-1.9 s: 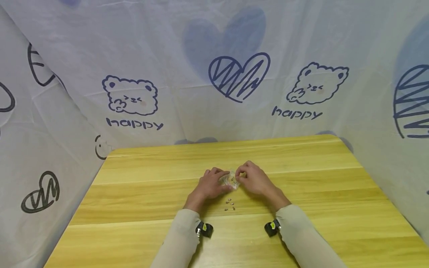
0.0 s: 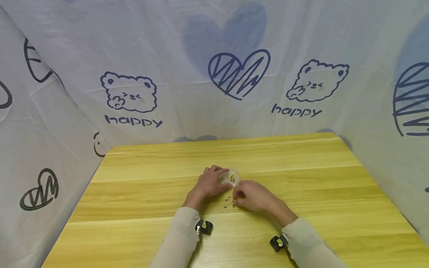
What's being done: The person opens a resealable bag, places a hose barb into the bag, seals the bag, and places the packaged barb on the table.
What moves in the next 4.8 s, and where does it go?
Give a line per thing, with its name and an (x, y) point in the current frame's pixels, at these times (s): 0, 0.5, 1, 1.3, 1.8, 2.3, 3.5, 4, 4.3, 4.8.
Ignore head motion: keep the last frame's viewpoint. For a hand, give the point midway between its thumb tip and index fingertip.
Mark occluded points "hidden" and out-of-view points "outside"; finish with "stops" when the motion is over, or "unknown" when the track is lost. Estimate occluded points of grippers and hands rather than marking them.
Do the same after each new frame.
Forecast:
small metal hose barb: (232, 201) (232, 200) (236, 188) (239, 180) (234, 176) hidden hidden hidden hidden hidden
small metal hose barb: (233, 206) (233, 206) (233, 206) (233, 206) (233, 206) (233, 206) (233, 206) (233, 206) (234, 200) (238, 178)
right hand: (231, 198) (229, 199) (233, 187) (236, 178) (232, 174) (232, 174) (231, 201) (231, 203) (233, 198) (234, 176)

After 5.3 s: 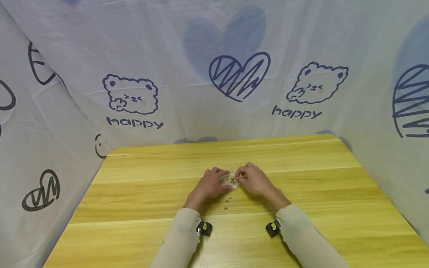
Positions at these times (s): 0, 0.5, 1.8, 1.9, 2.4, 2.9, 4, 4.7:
small metal hose barb: (230, 198) (230, 198) (230, 198) (230, 198) (229, 197) (235, 187) (234, 178) hidden
right hand: (234, 176) (234, 176) (229, 194) (229, 194) (228, 196) (234, 186) (233, 176) (233, 183)

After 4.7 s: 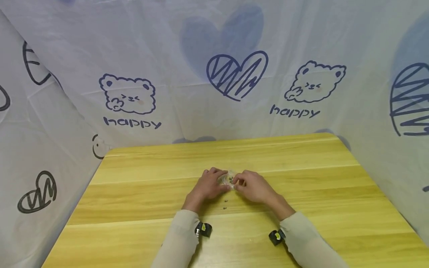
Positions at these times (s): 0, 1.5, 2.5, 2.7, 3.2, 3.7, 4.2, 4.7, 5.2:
small metal hose barb: (225, 201) (226, 201) (237, 178) (235, 177) hidden hidden hidden hidden hidden
right hand: (232, 183) (226, 199) (234, 176) (232, 175) (231, 177) (232, 181) (229, 192) (226, 203) (223, 207)

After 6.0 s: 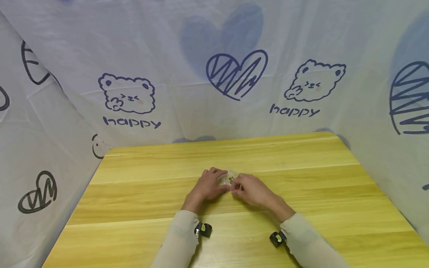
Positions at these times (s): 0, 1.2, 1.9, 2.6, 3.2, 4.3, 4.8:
clear resealable plastic bag: (228, 178) (228, 179) (229, 178) (228, 181) (231, 184) (237, 182) (235, 178)
small metal hose barb: (232, 190) (232, 177) hidden hidden hidden hidden hidden
left hand: (227, 176) (227, 176) (224, 173) (221, 176) (220, 183) (227, 185) (221, 165)
right hand: (230, 189) (231, 176) (231, 182) (232, 185) (238, 174) (243, 160) (243, 158)

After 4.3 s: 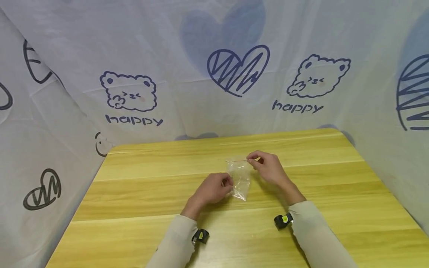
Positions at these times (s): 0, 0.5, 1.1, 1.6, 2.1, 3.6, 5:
clear resealable plastic bag: (239, 179) (237, 175) (240, 168) (244, 166) (241, 165) (236, 166) (235, 169)
left hand: (229, 183) (223, 162) (227, 169) (230, 173) (225, 156) (221, 152) (224, 154)
right hand: (245, 158) (245, 156) (247, 153) (251, 148) (249, 148) (246, 153) (245, 155)

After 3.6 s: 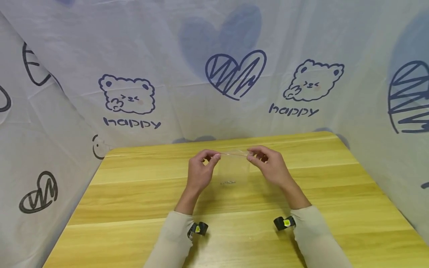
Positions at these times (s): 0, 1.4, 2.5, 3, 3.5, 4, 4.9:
clear resealable plastic bag: (233, 168) (233, 171) (234, 171) (235, 172) (235, 174) (235, 173) (237, 181)
left hand: (219, 154) (222, 156) (225, 158) (228, 159) (229, 161) (224, 159) (220, 167)
right hand: (244, 155) (243, 157) (235, 158) (232, 160) (231, 162) (239, 161) (249, 165)

